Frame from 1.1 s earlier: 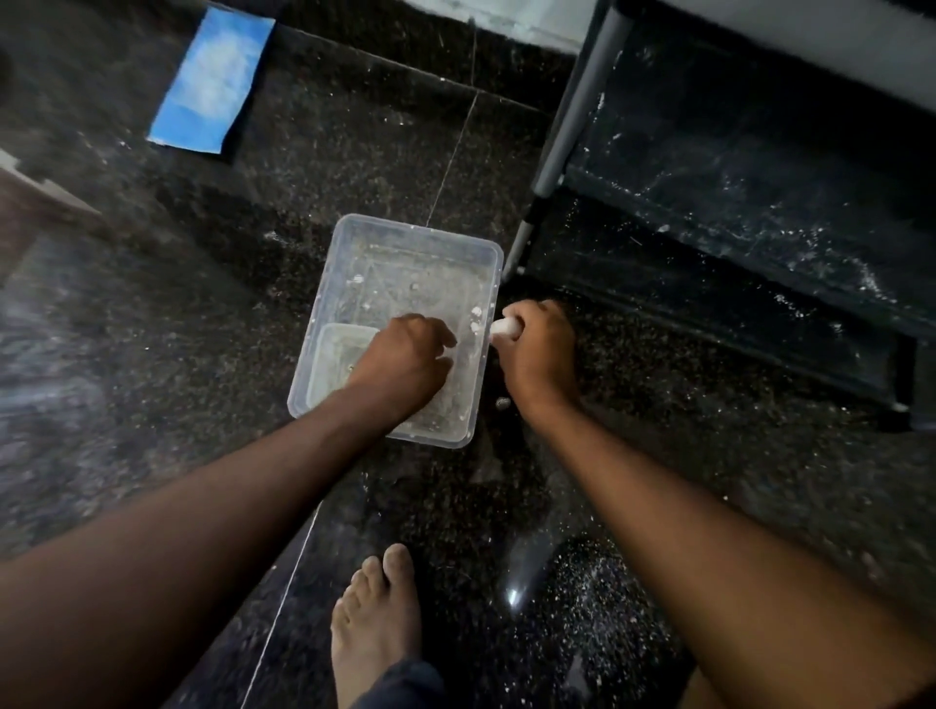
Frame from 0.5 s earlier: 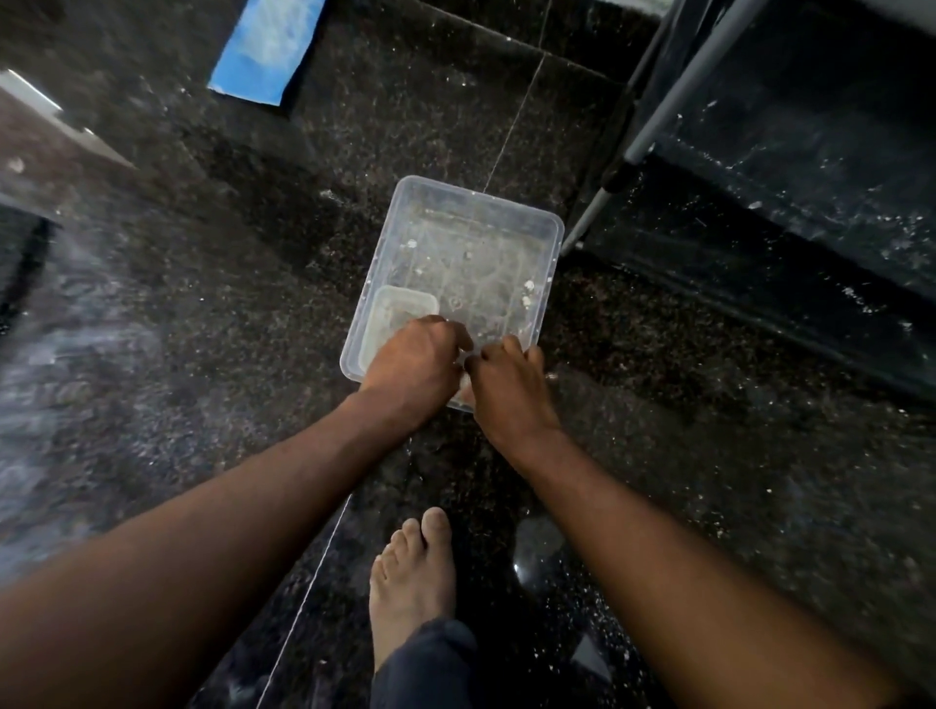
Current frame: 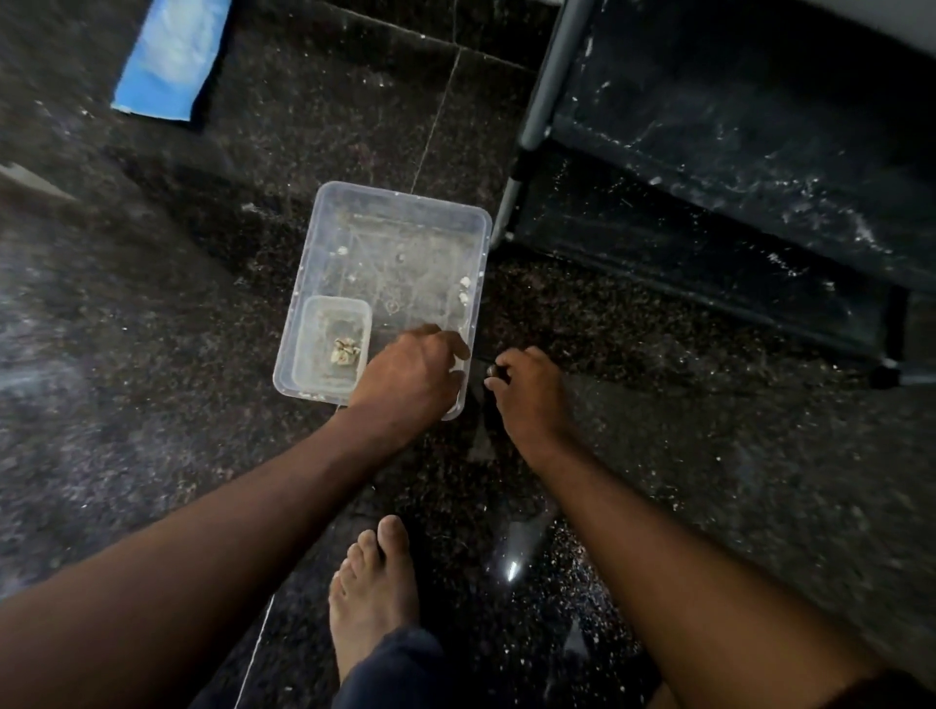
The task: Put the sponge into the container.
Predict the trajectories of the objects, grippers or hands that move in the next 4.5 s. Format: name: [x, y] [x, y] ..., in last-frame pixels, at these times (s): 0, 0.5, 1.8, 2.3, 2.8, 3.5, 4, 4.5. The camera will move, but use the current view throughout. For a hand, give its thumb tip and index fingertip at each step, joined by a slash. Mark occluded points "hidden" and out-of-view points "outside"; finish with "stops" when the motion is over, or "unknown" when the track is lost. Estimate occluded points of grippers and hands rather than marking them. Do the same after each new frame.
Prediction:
left hand: [457, 369]/[464, 348] [420, 382]/[426, 358] [410, 390]/[416, 384] [388, 390]/[405, 365] [388, 383]/[397, 375] [423, 394]/[428, 381] [421, 395]/[428, 368] [361, 408]/[447, 344]
right hand: [494, 382]/[496, 370] [484, 363]/[488, 355] [445, 400]/[443, 403] [435, 383]/[429, 382] [430, 387]/[420, 380] [423, 369]/[423, 366] [434, 363]/[433, 364] [447, 373]/[437, 369]

